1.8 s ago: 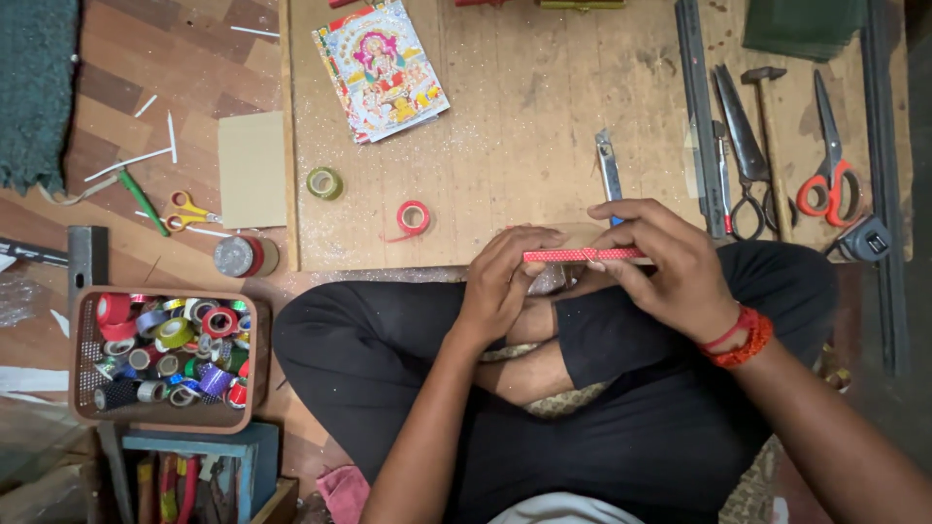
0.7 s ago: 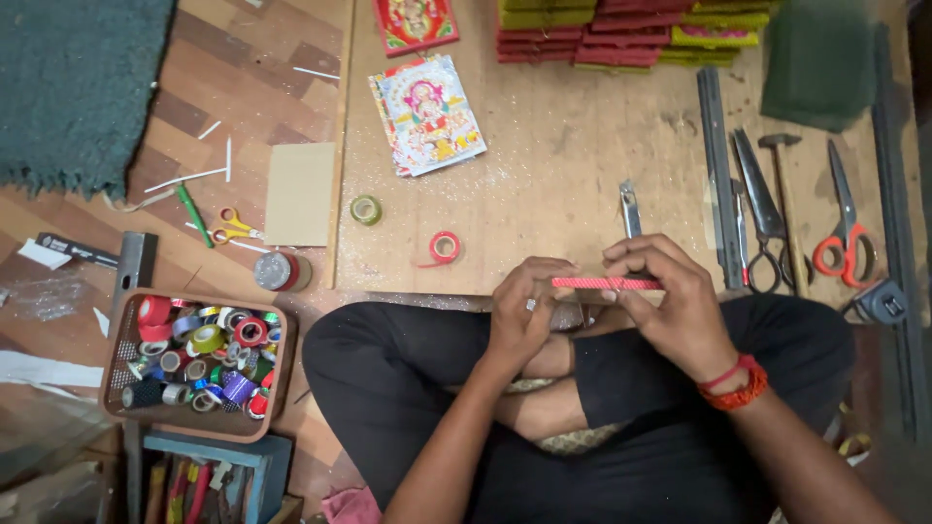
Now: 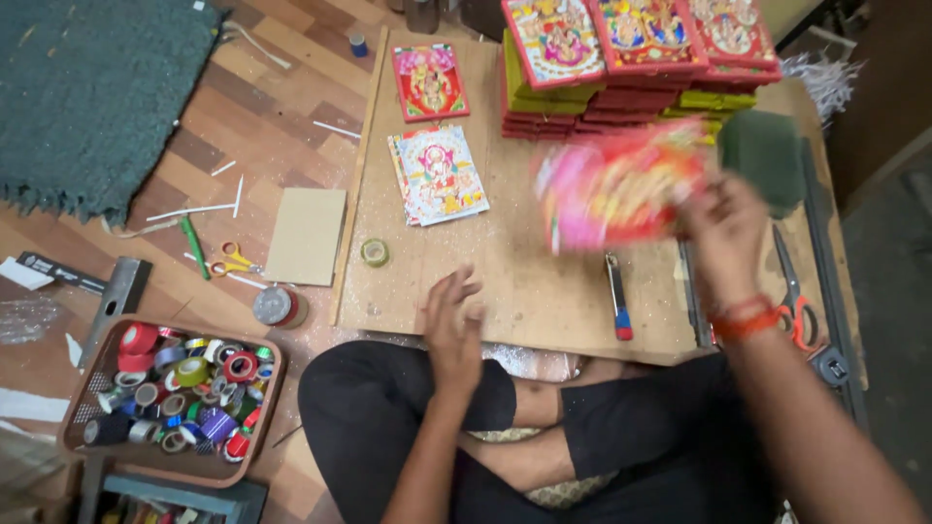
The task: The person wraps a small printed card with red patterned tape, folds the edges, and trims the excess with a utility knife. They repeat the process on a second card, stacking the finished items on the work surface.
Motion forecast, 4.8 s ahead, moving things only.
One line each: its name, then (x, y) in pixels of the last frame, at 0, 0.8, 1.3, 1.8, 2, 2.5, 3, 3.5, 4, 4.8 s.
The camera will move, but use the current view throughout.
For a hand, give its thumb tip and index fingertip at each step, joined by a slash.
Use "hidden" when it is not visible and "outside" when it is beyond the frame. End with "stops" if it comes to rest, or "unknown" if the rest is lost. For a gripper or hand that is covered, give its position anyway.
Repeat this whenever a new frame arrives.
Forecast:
red-bordered framed deity card: (623, 189) (632, 30) (632, 30) (632, 30) (632, 30) (632, 30) (632, 30) hidden hidden hidden
red patterned tape roll: (451, 291) (453, 287) (410, 280) (401, 286) stops
blue and red utility knife: (617, 295) (617, 295) (614, 292) (661, 246) (664, 247) (672, 257) stops
tan cardboard backing piece: (306, 236) (306, 236) (306, 236) (306, 236) (306, 223) (330, 183) (551, 302) stops
white printed deity picture: (441, 175) (441, 175) (441, 175) (441, 175) (441, 175) (441, 175) (441, 175) (438, 174) (426, 163) (513, 314)
clear glass sheet: (762, 157) (762, 157) (762, 157) (762, 157) (762, 157) (762, 157) (762, 157) (768, 168) (700, 279) (637, 276)
left hand: (477, 304)/(462, 268) (458, 296)/(452, 274) (414, 289)/(410, 257) (318, 243)/(274, 217) (351, 257)/(280, 224) (258, 205)/(335, 196) (495, 355)/(513, 291) (438, 215)/(409, 189) (401, 182)/(383, 192) (533, 364)/(530, 364)
right hand: (676, 188)/(681, 174) (643, 148)/(641, 127) (604, 299)/(618, 259) (658, 248)/(670, 240) (667, 249)/(680, 239) (704, 230)/(712, 226) (762, 218)/(771, 198) (795, 231)/(790, 227) (748, 288)/(761, 284) (686, 316)/(694, 300)

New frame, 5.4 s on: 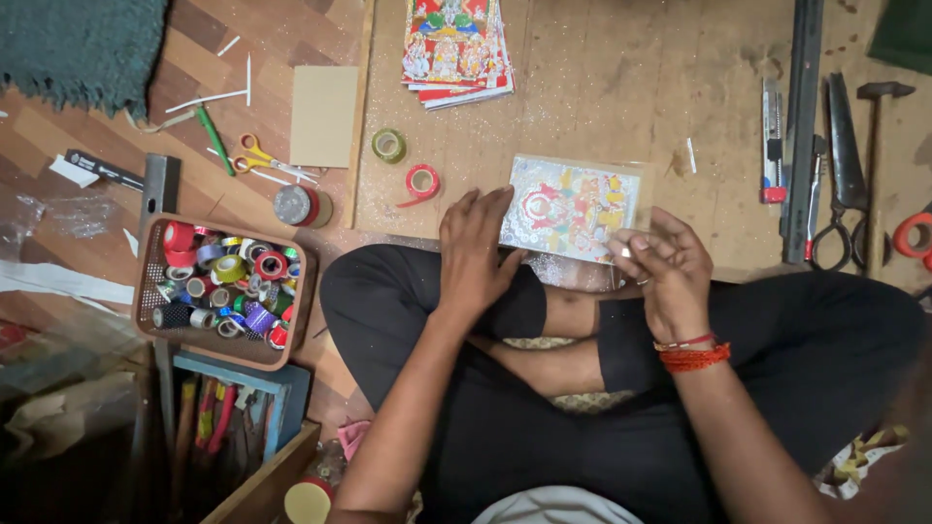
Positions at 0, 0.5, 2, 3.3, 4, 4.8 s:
clear glass sheet: (577, 208) (570, 209) (573, 208) (563, 213) (557, 216) (566, 211)
left hand: (523, 256)/(506, 190) (527, 253)/(507, 187) (519, 247)/(511, 206) (509, 241)/(503, 204) (522, 244)/(533, 191) (510, 169)/(510, 162)
right hand: (638, 241)/(651, 214) (635, 255)/(656, 222) (623, 262)/(629, 245) (610, 273)/(613, 258) (650, 213)/(631, 201) (653, 231)/(640, 211)

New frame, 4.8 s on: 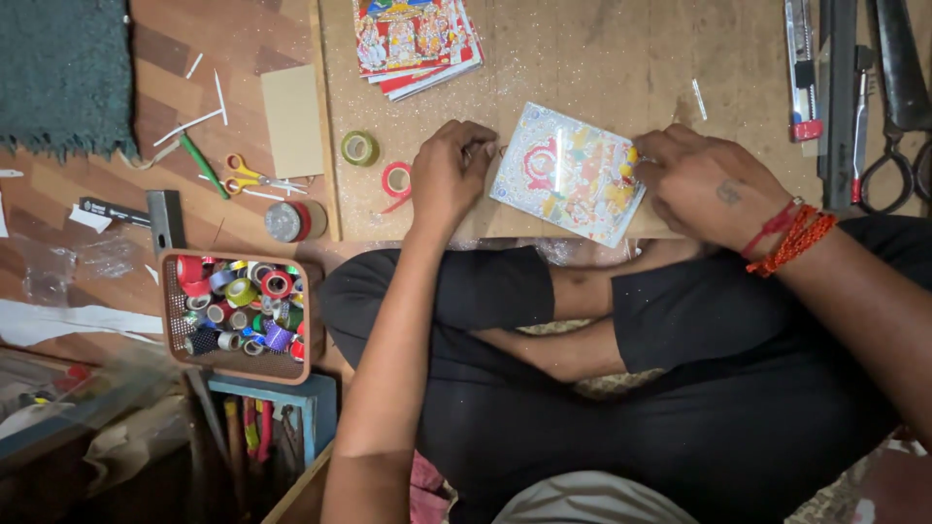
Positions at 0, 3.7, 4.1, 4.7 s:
red patterned tape roll: (398, 179) hidden (431, 277) (571, 273)
right hand: (662, 194)/(644, 173) outside outside (572, 295)/(573, 287)

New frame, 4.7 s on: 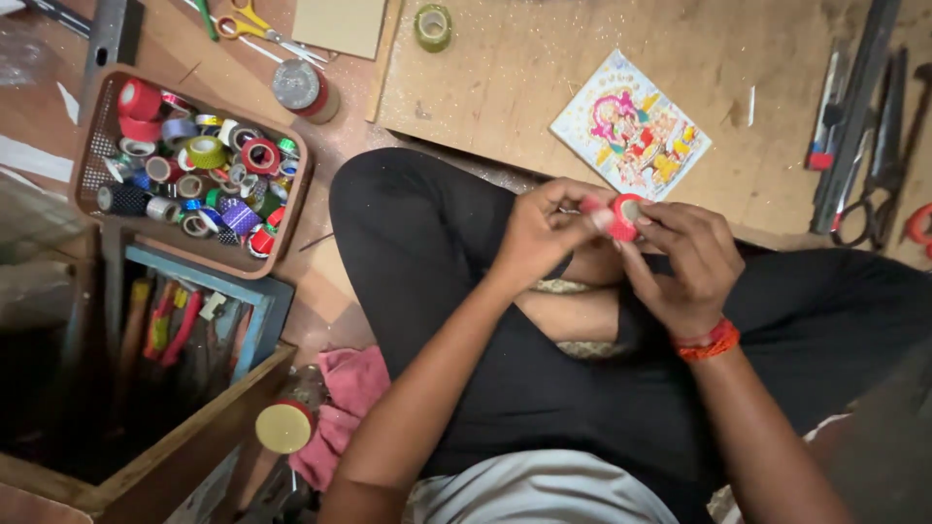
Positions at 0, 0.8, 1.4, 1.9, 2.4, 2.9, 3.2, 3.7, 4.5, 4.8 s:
red patterned tape roll: (626, 217) (658, 238) (659, 241) (662, 238) (662, 240) (650, 224) stops
left hand: (603, 221)/(602, 203) (553, 130)/(547, 127) (557, 131)/(551, 128) (556, 132)/(551, 131) (559, 133)/(553, 132) (560, 133)/(554, 131) (560, 132)/(553, 128) (655, 200)/(640, 119) (542, 122)/(543, 69) (557, 132)/(574, 101)
right hand: (625, 236)/(644, 222) (653, 250)/(665, 227) (654, 251)/(660, 226) (661, 251)/(661, 214) (661, 252)/(661, 218) (664, 227)/(671, 213) (664, 209)/(658, 177) (671, 218)/(660, 178) (671, 223)/(660, 178) (674, 213)/(663, 176)

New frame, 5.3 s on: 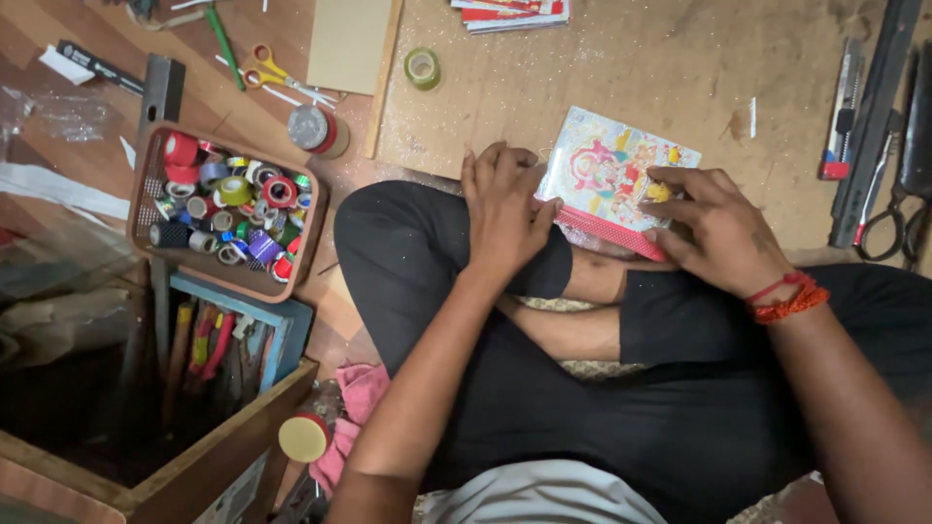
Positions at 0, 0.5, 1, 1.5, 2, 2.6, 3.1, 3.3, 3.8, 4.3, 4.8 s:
red patterned tape roll: (657, 252) (655, 252) hidden hidden hidden hidden (653, 256) (653, 256) (694, 258) (658, 195) (607, 225)
white printed deity picture: (616, 178) (619, 177) (621, 173) (619, 169) (606, 167) (619, 164) (610, 182) (617, 181) (617, 233) (627, 263) (644, 281)
clear glass sheet: (616, 178) (619, 177) (621, 173) (619, 169) (606, 167) (619, 164) (610, 182) (617, 181) (617, 233) (627, 263) (644, 281)
left hand: (550, 204)/(543, 174) (547, 194)/(551, 147) (553, 212)/(573, 167) (547, 212)/(574, 166) (537, 203)/(571, 169) (539, 201)/(562, 171) (543, 148)/(559, 102) (590, 144)/(596, 98) (555, 223)/(557, 209) (631, 197)/(617, 187) (619, 240)/(626, 212)
right hand: (658, 237)/(646, 209) (658, 235)/(647, 207) (651, 241)/(651, 210) (646, 243)/(644, 203) (632, 228)/(620, 173) (547, 196)/(565, 142) (609, 248)/(598, 239) (630, 194)/(604, 191) (607, 227)/(611, 208) (635, 284)/(646, 260) (659, 305)/(678, 289)

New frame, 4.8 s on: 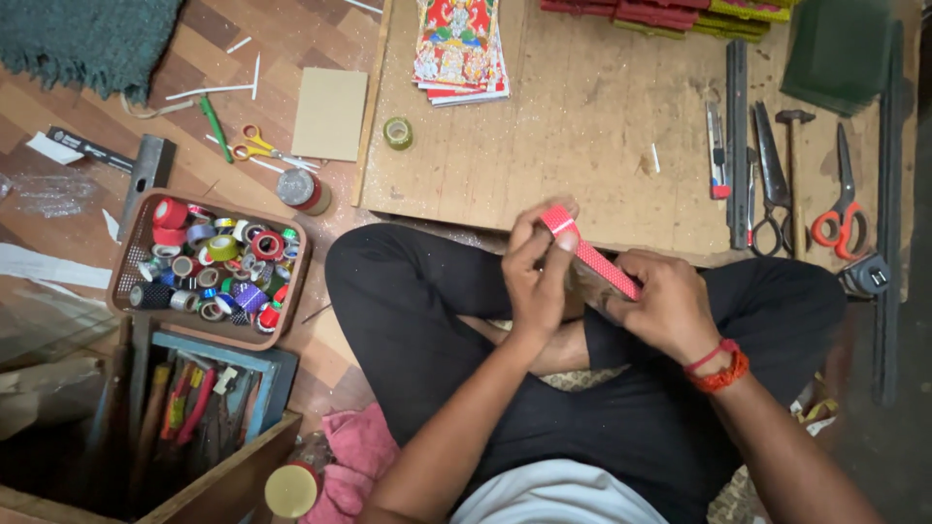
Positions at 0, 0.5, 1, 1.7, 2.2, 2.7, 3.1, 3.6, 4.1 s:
red patterned tape roll: (559, 224) (554, 227) (559, 226) (545, 226) (532, 225) (540, 234) (536, 234) (488, 186) (458, 148)
white printed deity picture: (594, 277) (618, 277) (651, 290) (637, 295) (609, 292) (620, 287) (625, 284) (617, 273) (537, 259)
clear glass sheet: (594, 277) (618, 277) (651, 290) (637, 295) (609, 292) (620, 287) (625, 284) (617, 273) (537, 259)
left hand: (570, 240)/(572, 221) (612, 279)/(549, 202) (618, 276)/(552, 202) (596, 273)/(543, 211) (559, 258)/(532, 210) (559, 258)/(554, 220) (557, 260)/(545, 219) (566, 254)/(494, 166) (497, 165)/(462, 118)
right hand: (610, 297)/(621, 282) (634, 303)/(652, 285) (630, 272)/(631, 248) (688, 321)/(693, 306) (683, 322)/(684, 302) (694, 312)/(720, 305) (700, 313)/(788, 333) (636, 300)/(675, 248) (539, 269)/(545, 251)

